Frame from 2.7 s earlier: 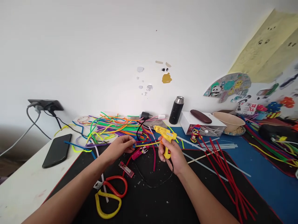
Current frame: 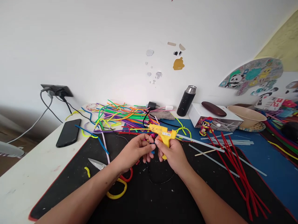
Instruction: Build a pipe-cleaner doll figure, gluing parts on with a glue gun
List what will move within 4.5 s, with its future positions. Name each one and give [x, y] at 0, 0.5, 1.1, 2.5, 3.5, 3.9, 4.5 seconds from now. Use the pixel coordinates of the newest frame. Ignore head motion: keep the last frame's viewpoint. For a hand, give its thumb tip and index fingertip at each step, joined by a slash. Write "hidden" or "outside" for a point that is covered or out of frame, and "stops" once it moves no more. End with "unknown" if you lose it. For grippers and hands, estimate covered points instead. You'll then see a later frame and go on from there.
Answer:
yellow hot glue gun: [165, 134] [166, 134] [171, 131] [164, 137] stops
small blue pipe-cleaner piece: [153, 148] [154, 148] [148, 142] [144, 132] stops
left hand: [158, 145]/[153, 143] [156, 143]/[157, 146] [149, 137]/[148, 135] [143, 132]/[140, 131] stops
right hand: [155, 139]/[155, 143] [156, 137]/[158, 146] [165, 132]/[160, 136] [157, 140]/[163, 157] [157, 140]/[161, 154] [158, 140]/[163, 154] [157, 140]/[158, 150]

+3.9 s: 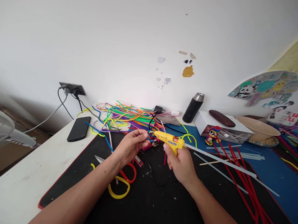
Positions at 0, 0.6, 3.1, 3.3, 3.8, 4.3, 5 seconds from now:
right hand: [164, 144]/[168, 159] [164, 144]/[163, 154] [163, 145]/[160, 151] [163, 145]/[160, 152] [164, 144]/[162, 151] [162, 145]/[161, 152] [163, 145]/[163, 153]

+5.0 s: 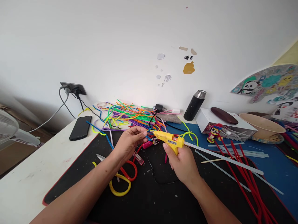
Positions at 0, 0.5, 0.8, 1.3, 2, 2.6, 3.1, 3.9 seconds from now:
right hand: [164, 143]/[163, 152] [164, 143]/[162, 151] [164, 143]/[163, 152] [164, 143]/[163, 152] [161, 147]/[166, 160] stops

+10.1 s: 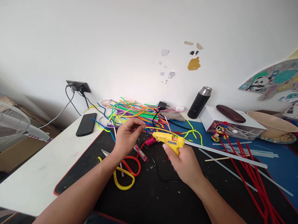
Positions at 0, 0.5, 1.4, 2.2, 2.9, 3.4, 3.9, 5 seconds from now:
yellow hot glue gun: [171, 141] [171, 141] [172, 139] [166, 143] [182, 130] [184, 133] [170, 136] [170, 132]
small blue pipe-cleaner piece: [146, 129] [147, 130] [146, 130] [145, 130] [132, 117] [139, 121] [142, 126] [150, 133]
left hand: [145, 126]/[144, 126] [145, 126]/[145, 127] [144, 125]/[144, 125] [145, 125]/[144, 125] [132, 115]/[129, 115] [140, 121]/[138, 121] [143, 123]/[142, 123] [148, 129]/[148, 126]
right hand: [164, 144]/[171, 159] [164, 144]/[171, 159] [164, 144]/[172, 159] [161, 147]/[162, 153] [178, 130]/[174, 135] [183, 135]/[184, 134] [174, 140]/[175, 136] [151, 136]/[150, 132]

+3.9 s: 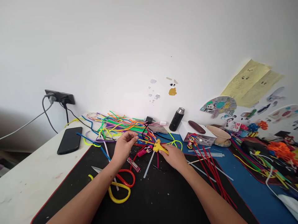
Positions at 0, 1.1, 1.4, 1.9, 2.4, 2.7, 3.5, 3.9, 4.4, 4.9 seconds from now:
small blue pipe-cleaner piece: [138, 138] [144, 144] [145, 144] [145, 145] [153, 142] [156, 142] stops
pink pipe-cleaner doll: [144, 152] [144, 152] [144, 152] [144, 152] [144, 152] [145, 151] [146, 146] [147, 146] stops
left hand: [140, 136]/[137, 136] [144, 140]/[143, 138] [144, 141]/[143, 139] [145, 141]/[144, 139] [144, 145]/[144, 145] [146, 154]/[144, 151] [149, 148]/[147, 144] stops
right hand: [161, 149]/[162, 146] [145, 147]/[144, 144] [146, 146]/[145, 144] [146, 147]/[145, 146] [153, 143]/[153, 144] [156, 144]/[155, 145] [157, 145]/[155, 146] [159, 145]/[157, 147] stops

